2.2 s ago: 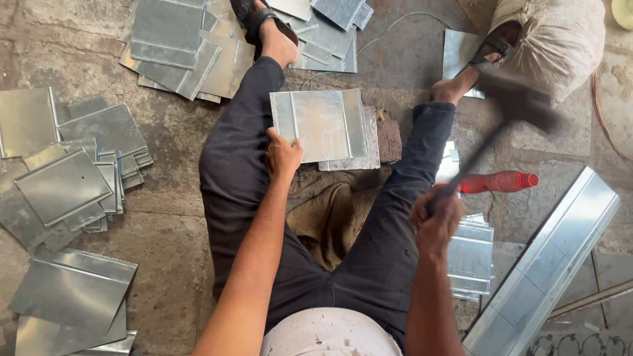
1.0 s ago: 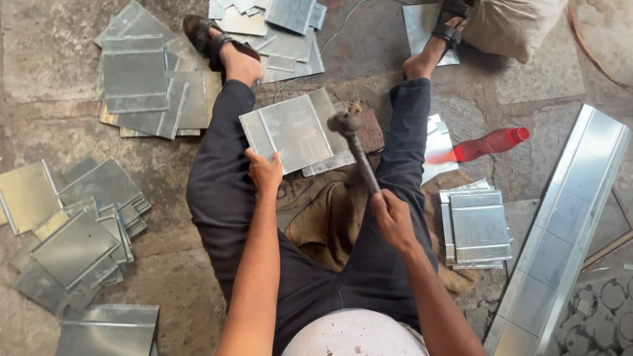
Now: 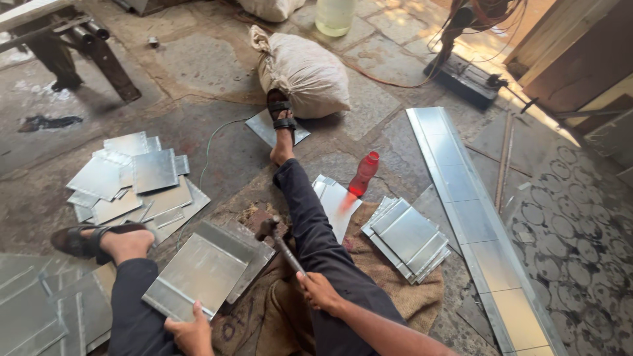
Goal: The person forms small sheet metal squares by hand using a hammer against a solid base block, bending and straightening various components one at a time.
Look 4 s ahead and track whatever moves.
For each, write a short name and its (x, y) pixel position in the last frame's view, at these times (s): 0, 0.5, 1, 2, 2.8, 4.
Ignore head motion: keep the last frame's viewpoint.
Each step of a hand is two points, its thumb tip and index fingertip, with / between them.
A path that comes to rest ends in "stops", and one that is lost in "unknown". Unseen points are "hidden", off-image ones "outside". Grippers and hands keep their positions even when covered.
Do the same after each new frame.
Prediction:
ball-peen hammer: (285, 251) (293, 245) (296, 247) (297, 247) (290, 245) (278, 226)
creased sheet metal square: (198, 273) (200, 272) (203, 277) (226, 267) (186, 279) (201, 271)
left hand: (199, 294)/(164, 313) (191, 300)/(165, 311) (188, 304)/(179, 303) (233, 320)/(215, 283) (149, 314)/(140, 318) (188, 291)/(149, 302)
right hand: (297, 273)/(305, 287) (296, 272)/(306, 276) (299, 270)/(306, 275) (302, 268)/(308, 277) (303, 265)/(306, 279) (298, 268)/(304, 272)

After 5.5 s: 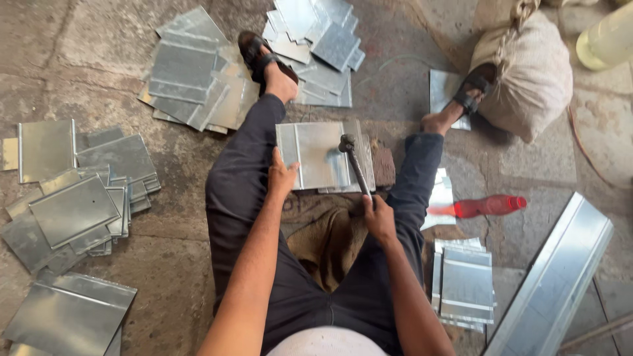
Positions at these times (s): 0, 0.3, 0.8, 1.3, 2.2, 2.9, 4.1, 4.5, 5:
ball-peen hammer: (357, 171) (405, 156) (401, 153) (381, 148) (360, 186) (377, 192) (394, 197) (393, 196) (392, 191)
creased sheet metal square: (319, 155) (320, 161) (320, 165) (320, 167) (319, 157) (316, 155) (326, 169) (332, 163) (318, 150)
left hand: (300, 159)/(273, 141) (299, 167)/(273, 147) (299, 172)/(274, 153) (297, 174)/(273, 154) (295, 160)/(277, 146) (289, 157)/(275, 147) (289, 136)/(283, 137) (297, 180)/(287, 179) (297, 152)/(283, 141)
right hand: (366, 193)/(368, 198) (387, 198)/(382, 204) (388, 194)/(381, 201) (376, 189)/(370, 195) (367, 212)/(366, 219) (378, 227)/(372, 235) (394, 213)/(379, 225) (391, 215)/(378, 226) (382, 222)/(378, 224)

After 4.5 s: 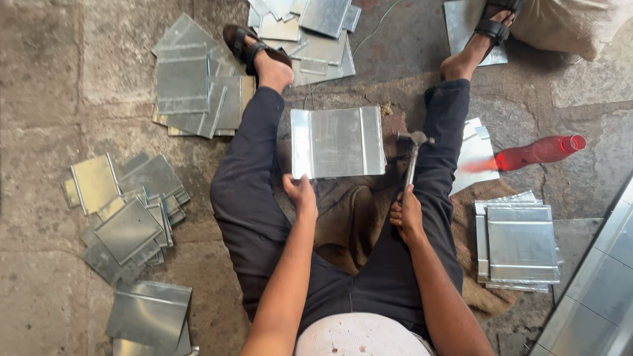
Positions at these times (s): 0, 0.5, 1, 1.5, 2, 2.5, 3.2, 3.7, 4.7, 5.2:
ball-peen hammer: (411, 163) (405, 161) (364, 181) (563, 204) (406, 159) (417, 176) (404, 173) (550, 207) (383, 163) (487, 195)
creased sheet metal square: (337, 142) (320, 133) (315, 128) (319, 133) (319, 133) (319, 135) (322, 139) (323, 141) (325, 144) (326, 146)
left hand: (304, 168)/(295, 168) (298, 139)/(284, 131) (295, 140)/(283, 131) (302, 141)/(275, 133) (300, 141)/(273, 133) (302, 147)/(280, 141) (304, 150)/(280, 141) (304, 153)/(284, 145) (305, 155)/(286, 146) (305, 157)/(288, 148)
right hand: (411, 184)/(400, 198) (399, 196)/(396, 199) (371, 205)/(374, 217) (470, 220)/(451, 202) (406, 200)/(401, 209) (408, 207)/(402, 204) (397, 206)/(396, 211) (452, 225)/(438, 207) (392, 192)/(392, 204) (427, 204)/(420, 199)

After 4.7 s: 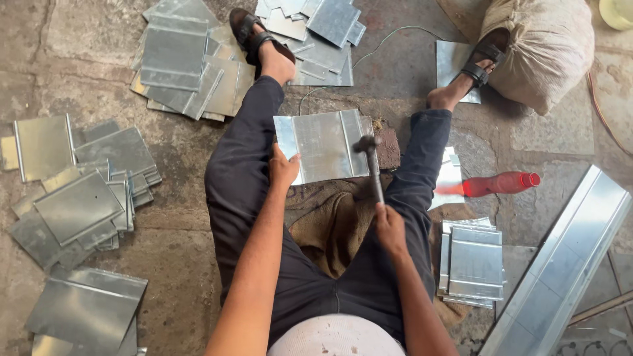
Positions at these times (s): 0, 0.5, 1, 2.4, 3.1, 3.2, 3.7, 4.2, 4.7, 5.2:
ball-peen hammer: (375, 173) (475, 212) (489, 157) (546, 197) (549, 206) (498, 215) (516, 147) (386, 146) (373, 163) (521, 190)
creased sheet metal square: (320, 146) (322, 148) (324, 154) (325, 158) stops
left hand: (299, 153)/(281, 141) (299, 155)/(283, 144) (300, 160)/(282, 147) (300, 164)/(279, 150) (300, 164)/(279, 150) (300, 164)/(281, 151) (300, 164)/(281, 150) (300, 166)/(280, 153) stops
right hand: (380, 202)/(377, 214) (421, 215)/(411, 210) (445, 211)/(428, 209) (477, 215)/(452, 209) (460, 219)/(441, 204) (435, 219)/(422, 206) (458, 201)/(438, 194) (392, 183)/(386, 192) (381, 191)/(381, 193) (441, 202)/(424, 186)

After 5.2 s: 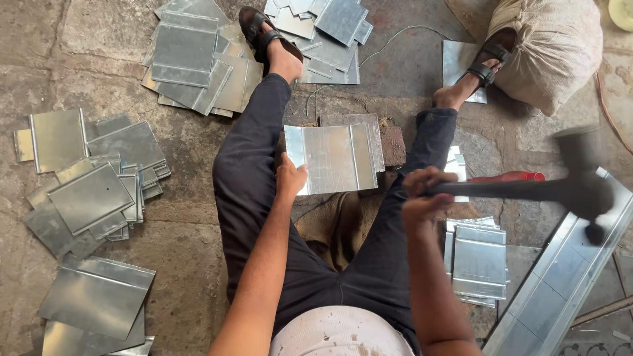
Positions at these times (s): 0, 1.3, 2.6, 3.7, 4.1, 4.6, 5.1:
ball-peen hammer: (524, 190) (426, 124) (406, 165) (433, 146) (369, 171) (374, 185) (419, 182)
creased sheet metal square: (330, 159) (329, 162) (327, 147) (325, 136) stops
left hand: (305, 165)/(285, 152) (304, 170)/(285, 159) (302, 153)/(285, 143) (299, 141)/(282, 130) (300, 139)/(282, 125) stops
right hand: (445, 200)/(428, 184) (410, 173)/(393, 176) (396, 194)/(385, 196) (422, 205)/(404, 205) (379, 201)/(375, 213) (382, 212)/(377, 219) (400, 219)/(390, 223)

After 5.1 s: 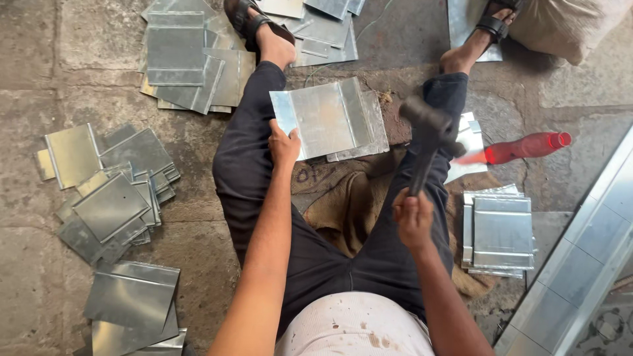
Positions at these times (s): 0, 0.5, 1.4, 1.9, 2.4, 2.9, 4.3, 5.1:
ball-peen hammer: (424, 156) (400, 143) (389, 134) (406, 143) (406, 153) (410, 166) (400, 140) (390, 145)
creased sheet metal square: (320, 119) (320, 118) (320, 119) (319, 127) (321, 151) (333, 111) (328, 130) (321, 120)
left hand: (295, 127)/(275, 115) (295, 128)/(278, 120) (294, 130)/(273, 119) (304, 143)/(290, 127) (307, 173)/(304, 159) (304, 141)/(293, 129) (302, 132)/(278, 121) (294, 122)/(275, 113)
right hand: (407, 198)/(398, 202) (407, 192)/(395, 202) (396, 168)/(387, 179) (391, 156)/(390, 170) (387, 160)/(388, 172) (395, 164)/(394, 176) (393, 162)/(388, 162) (392, 183)/(391, 175)

